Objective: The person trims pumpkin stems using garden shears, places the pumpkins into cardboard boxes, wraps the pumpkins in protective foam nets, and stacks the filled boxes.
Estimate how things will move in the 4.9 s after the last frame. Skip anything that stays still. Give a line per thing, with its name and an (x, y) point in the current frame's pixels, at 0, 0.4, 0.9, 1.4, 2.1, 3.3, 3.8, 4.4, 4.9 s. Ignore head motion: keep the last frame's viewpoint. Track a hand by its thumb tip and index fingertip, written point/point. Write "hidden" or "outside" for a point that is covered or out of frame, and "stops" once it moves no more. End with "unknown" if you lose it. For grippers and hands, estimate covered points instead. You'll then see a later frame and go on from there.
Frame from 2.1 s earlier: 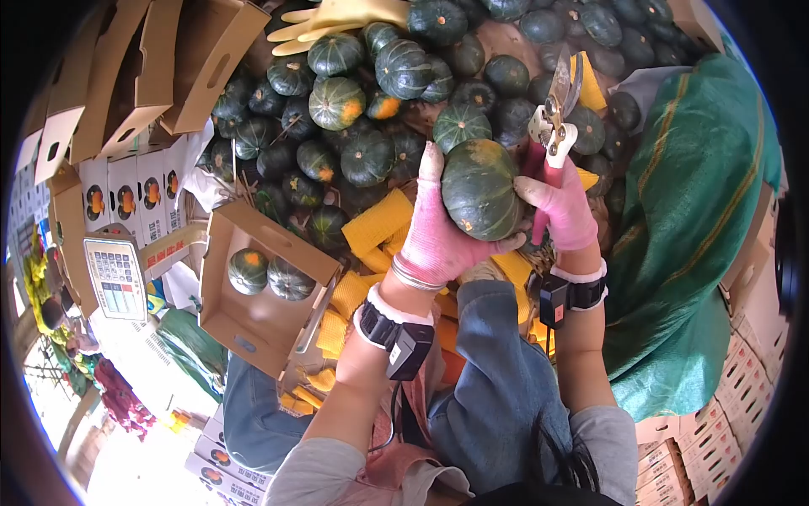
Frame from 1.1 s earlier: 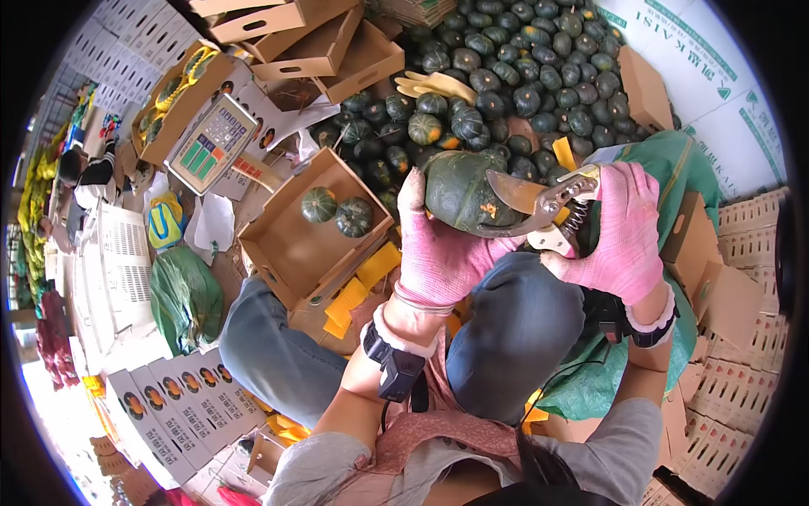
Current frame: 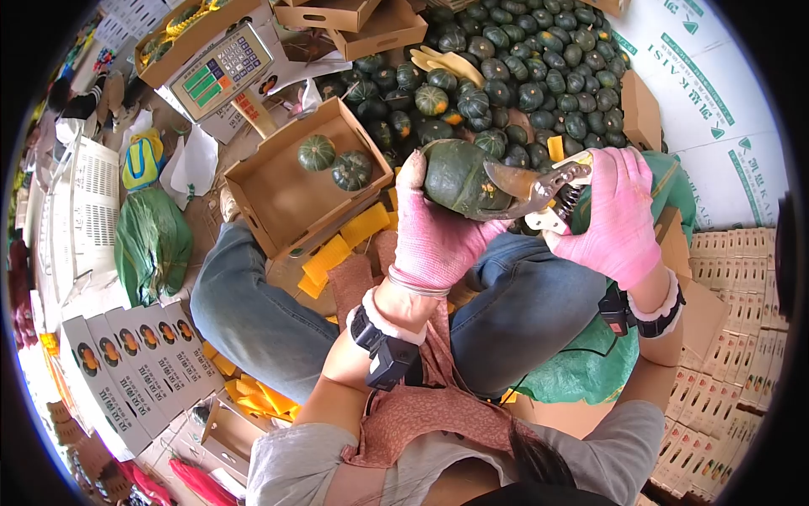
garden shears with pink handles: (546, 194) (534, 200) (531, 213) (533, 210) (530, 212) (482, 240) (500, 225) (484, 216) (468, 218)
green pumpkin with a yellowish patch: (464, 178) (453, 183) (457, 189) (455, 190) (439, 193) (429, 231) (443, 219) (436, 242) (406, 245)
left hand: (405, 149)/(478, 141) (392, 159)/(462, 149) (398, 163)/(465, 158) (393, 166)/(465, 156) (377, 171)/(449, 161) (412, 230)/(417, 193) (397, 225)/(414, 210) (447, 262)/(423, 210) (398, 243)/(396, 216)
right hand: (565, 220)/(590, 153) (552, 232)/(582, 162) (552, 236)/(575, 169) (553, 245)/(583, 168) (552, 239)/(579, 177) (484, 235)/(459, 234) (477, 233)/(468, 201) (468, 220)/(452, 212) (450, 230)/(431, 227)

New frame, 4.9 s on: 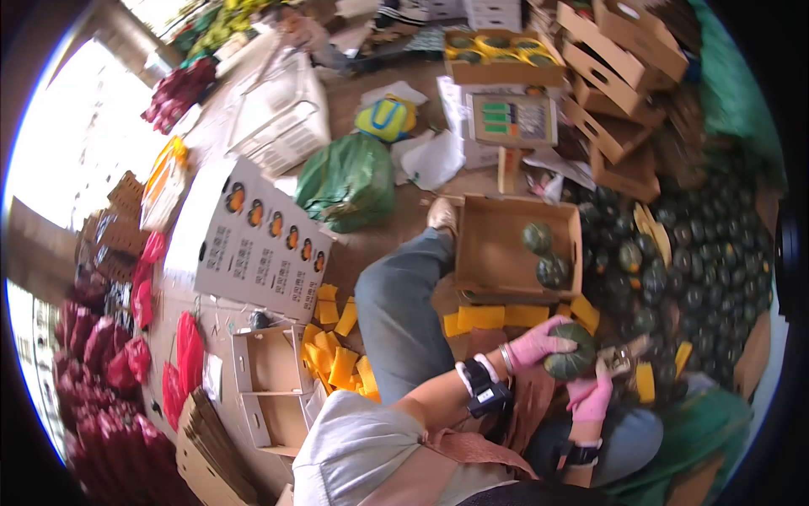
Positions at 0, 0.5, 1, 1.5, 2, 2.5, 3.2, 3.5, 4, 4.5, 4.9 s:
garden shears with pink handles: (616, 361) (605, 361) (599, 354) (597, 354) (687, 450) (685, 443) (682, 465) (690, 424) (671, 286) (627, 225) (656, 231)
green pumpkin with a yellowish patch: (569, 350) (535, 299) (512, 227) stops
left hand: (572, 344)/(578, 327) (537, 283)/(537, 280) (511, 226)/(503, 221) (553, 303)/(552, 304) (509, 273)/(510, 266) (361, 241)/(349, 220) (384, 370)/(391, 369) (383, 360)/(390, 358) (387, 364)/(391, 362) (410, 370)/(412, 369) (415, 368)/(418, 364)
right hand: (600, 360)/(589, 350) (592, 360)/(584, 366) (583, 358)/(579, 362) (586, 357)/(581, 359) (675, 440)/(677, 433) (688, 446)/(683, 428) (682, 480)/(679, 445) (690, 442)/(680, 412) (662, 295)/(645, 291) (626, 237)/(607, 250) (657, 254)/(636, 247)

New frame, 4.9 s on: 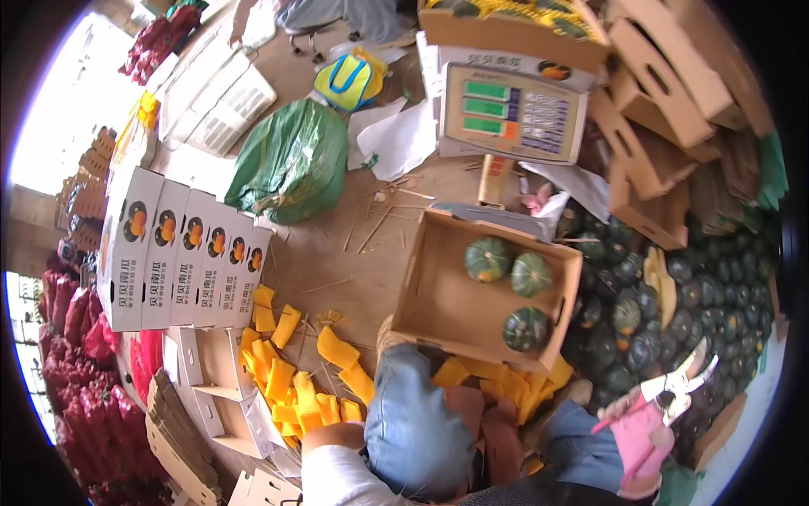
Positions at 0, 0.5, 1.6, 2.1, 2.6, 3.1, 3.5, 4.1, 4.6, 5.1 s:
garden shears with pink handles: (670, 391) (695, 454) (672, 456) (680, 462) (697, 455) (686, 432) (644, 417) (672, 393) (668, 386) (683, 399)
left hand: (349, 400)/(354, 393) (291, 369)/(309, 362) (565, 492)/(575, 469) (563, 494)/(571, 468) (564, 480)/(576, 457) (576, 431)/(578, 409) (609, 347)/(627, 320) (616, 343)/(640, 309) (618, 335)/(639, 309) (622, 333)/(638, 304)
right hand: (652, 431)/(635, 395) (690, 456)/(684, 443) (675, 457)/(658, 452) (685, 460)/(667, 457) (701, 457)/(689, 450) (675, 428)/(675, 426) (632, 412)/(634, 409) (662, 386)/(665, 388) (661, 381)/(668, 388) (676, 407)/(683, 412)

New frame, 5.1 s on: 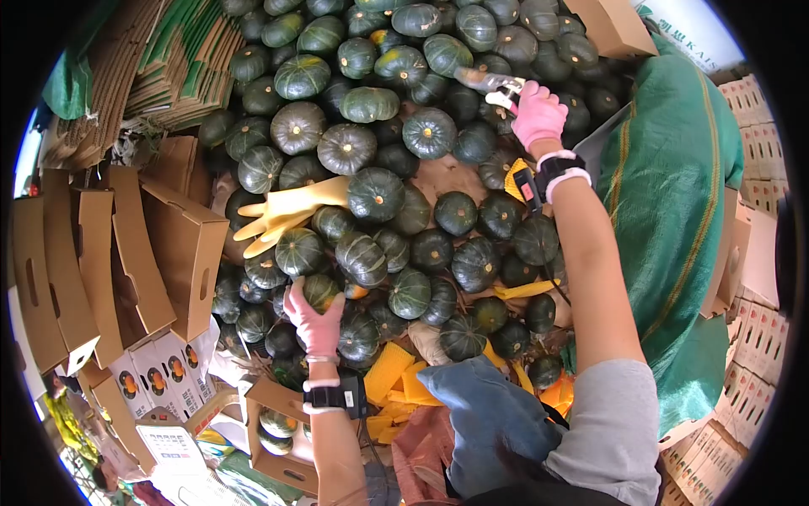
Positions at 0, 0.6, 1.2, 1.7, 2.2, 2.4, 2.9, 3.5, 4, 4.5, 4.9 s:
garden shears with pink handles: (506, 91) (433, 291) (431, 266) (337, 69) (330, 51) (327, 45) (320, 30) (270, 364) (289, 391) (313, 367) (337, 329)
dark green pumpkin: (531, 101) (397, 354) (270, 459) (269, 449) (304, 460) (315, 450) stops
green pumpkin with pale stripes: (302, 76) (302, 76) (302, 76) (302, 76) (300, 70) (299, 68) (297, 63) (277, 457) (271, 418) (267, 440) (257, 446)
left hand: (337, 300)/(295, 281) (408, 383)/(383, 320) (284, 454)/(260, 464) (267, 455)/(260, 446) (297, 467)/(295, 458) (312, 460)/(304, 454) (270, 439)/(261, 434) (266, 467)/(268, 437) (253, 438)/(250, 401) (271, 477)/(250, 403) (256, 451)/(236, 422)
right hand: (516, 109)/(531, 93) (437, 358)/(418, 308) (429, 321)/(410, 273) (303, 76)/(322, 89) (328, 74)/(346, 70) (329, 74)/(345, 66) (309, 62)/(318, 56) (304, 401)/(285, 377) (314, 393)/(272, 369) (335, 370)/(301, 353) (347, 337)/(328, 323)

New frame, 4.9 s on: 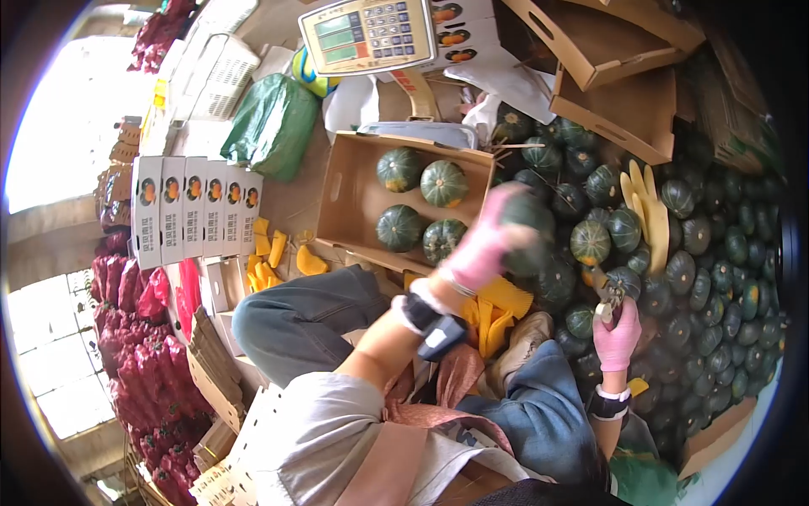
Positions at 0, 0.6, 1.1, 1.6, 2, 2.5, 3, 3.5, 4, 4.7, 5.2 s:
garden shears with pink handles: (612, 302) (624, 301) (725, 235) (727, 236) (719, 224) (729, 262) (664, 269) (559, 284) (649, 287) (646, 273) (644, 268)
dark green pumpkin: (399, 228) (399, 228) (399, 228) (399, 228) (399, 228) (387, 222) (349, 211) stops
green pumpkin with pale stripes: (521, 228) (364, 174) stops
grey-green pumpkin: (695, 234) (695, 234) (695, 233) (695, 232) (695, 231) (698, 245) (621, 270) (460, 281) (394, 222) stops
left hand: (531, 238)/(528, 186) (365, 183)/(348, 164) (533, 315)/(549, 285) (539, 304)/(552, 283) (518, 279)/(530, 258) (420, 252)/(426, 228) (422, 237)/(411, 206) (440, 256)/(454, 236) (377, 210)/(381, 200) (288, 216)/(299, 205) (257, 210)/(265, 196)
right hand: (603, 308)/(618, 297) (614, 310)/(621, 314) (704, 234)/(709, 234) (712, 224)/(716, 221) (702, 221)/(704, 229) (710, 257)/(712, 254) (639, 285)/(644, 263) (533, 317)/(529, 263) (622, 306)/(632, 272) (627, 283)/(654, 285) (626, 278)/(654, 280)

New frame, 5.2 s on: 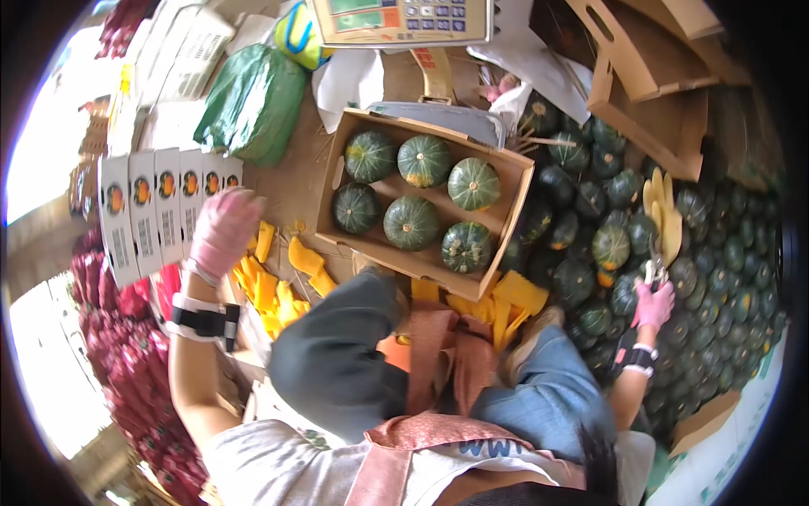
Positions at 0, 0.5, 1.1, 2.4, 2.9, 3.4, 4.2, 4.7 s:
garden shears with pink handles: (655, 272) (654, 280) (621, 338) (612, 338) (653, 356) (700, 272) (628, 373) (630, 340)
striped pumpkin with an orange spot: (474, 183) (474, 183) (474, 183) (601, 221) (593, 207) stops
grey-green ribbed pumpkin: (682, 277) (682, 277) (682, 277) (682, 277) (682, 277) (680, 273) (614, 316) (497, 187)
left hand: (250, 217)/(258, 201) (417, 191)/(439, 161) (444, 226)/(465, 196) (592, 249)/(622, 213) (584, 230)/(616, 197) unknown
right hand: (638, 280)/(663, 283) (635, 280)/(652, 290) (606, 331)/(611, 342) (602, 339)/(609, 339) (642, 348)/(648, 343) (688, 284)/(699, 281) (610, 360)/(639, 358) (613, 340)/(630, 347)

